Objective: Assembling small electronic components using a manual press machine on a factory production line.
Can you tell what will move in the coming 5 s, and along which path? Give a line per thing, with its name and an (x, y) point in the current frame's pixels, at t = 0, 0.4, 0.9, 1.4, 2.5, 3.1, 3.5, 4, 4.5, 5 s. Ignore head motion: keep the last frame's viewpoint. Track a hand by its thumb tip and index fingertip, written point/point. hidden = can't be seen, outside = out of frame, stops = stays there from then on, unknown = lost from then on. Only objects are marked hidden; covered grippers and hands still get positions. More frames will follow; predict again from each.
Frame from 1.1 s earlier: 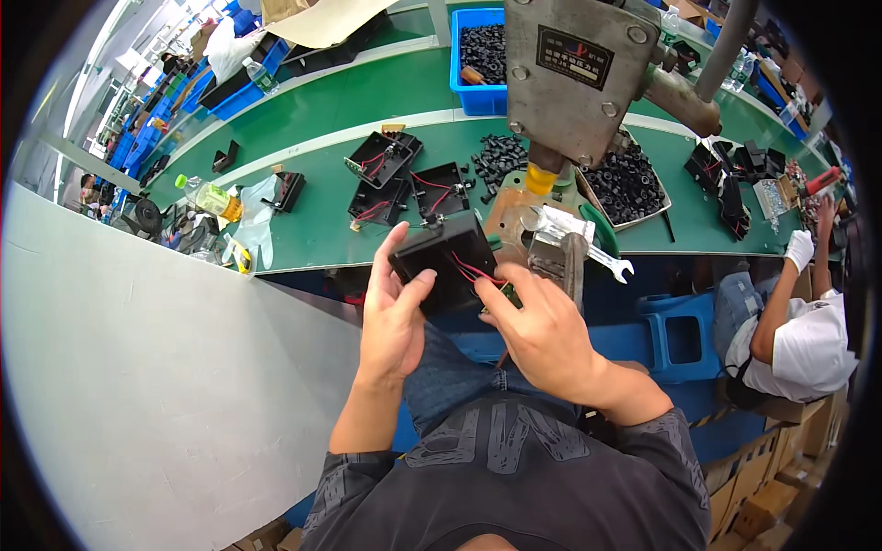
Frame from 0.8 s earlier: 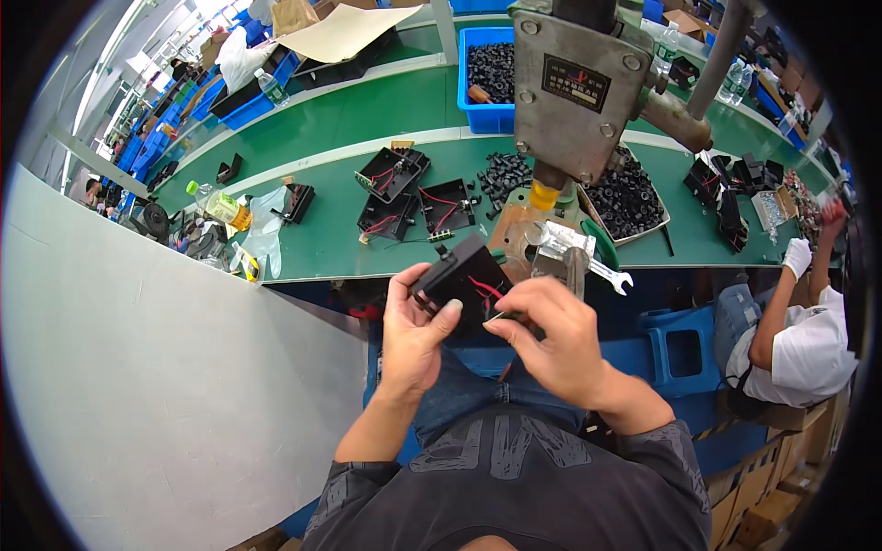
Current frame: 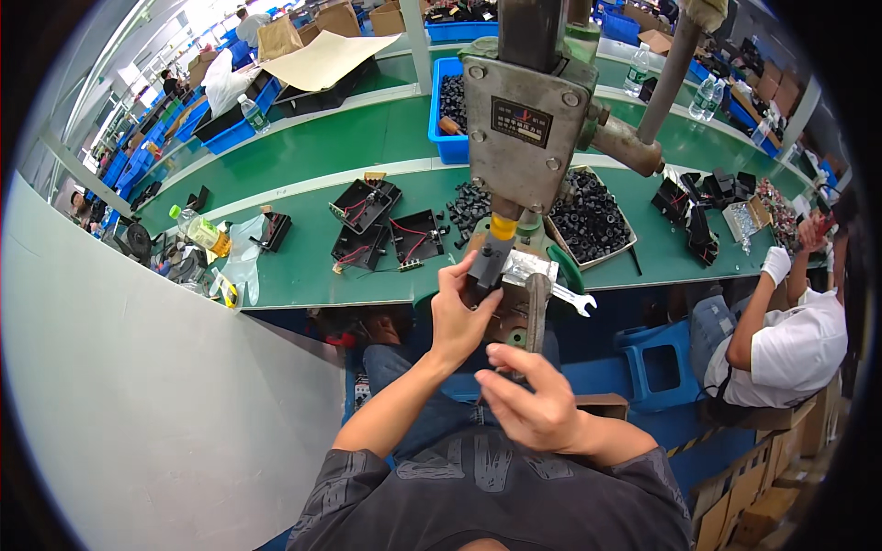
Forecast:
black plastic housing with red wires: (488, 264) (485, 271) (465, 275) (460, 277) (393, 251) (349, 155) stops
black plastic housing with red wires: (671, 201) (671, 201) (671, 201) (671, 201) (673, 201) (640, 226) (504, 342) (459, 339) (474, 345) (447, 325)
metal press lever with taped handle: (674, 66) (674, 66) (696, 83) (607, 265) (673, 80) stops
left hand: (499, 293)/(470, 256) (503, 296)/(484, 247) (507, 292)/(486, 249) (518, 296)/(493, 255) (402, 279)/(412, 230) (374, 167)/(382, 162) (483, 299)/(505, 298) (431, 304)/(451, 296) (423, 316)/(438, 302) (407, 298)/(424, 284)
right hand: (492, 389)/(486, 372) (676, 221)/(701, 175) unknown

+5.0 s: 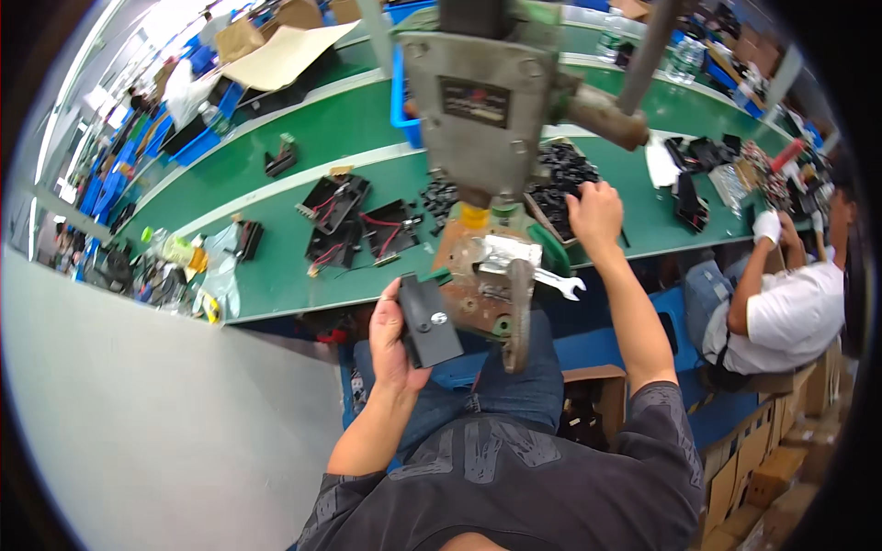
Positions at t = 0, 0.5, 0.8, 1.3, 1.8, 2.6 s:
black plastic housing with red wires: (429, 321) (434, 321) (452, 322) (486, 314) (471, 325) (448, 336)
small black plastic cap: hidden (588, 186) (587, 244) (542, 311) (520, 321) hidden
left hand: (384, 297)/(402, 278) (385, 299)/(403, 280) (403, 292)/(418, 278) (438, 293)/(443, 276) (441, 327)/(431, 299) (399, 349)/(400, 312)
right hand: (573, 195)/(586, 193) (576, 186)/(581, 180) (601, 238)/(579, 229) (559, 296)/(544, 298) (528, 314)/(524, 311) (503, 325)/(506, 326)

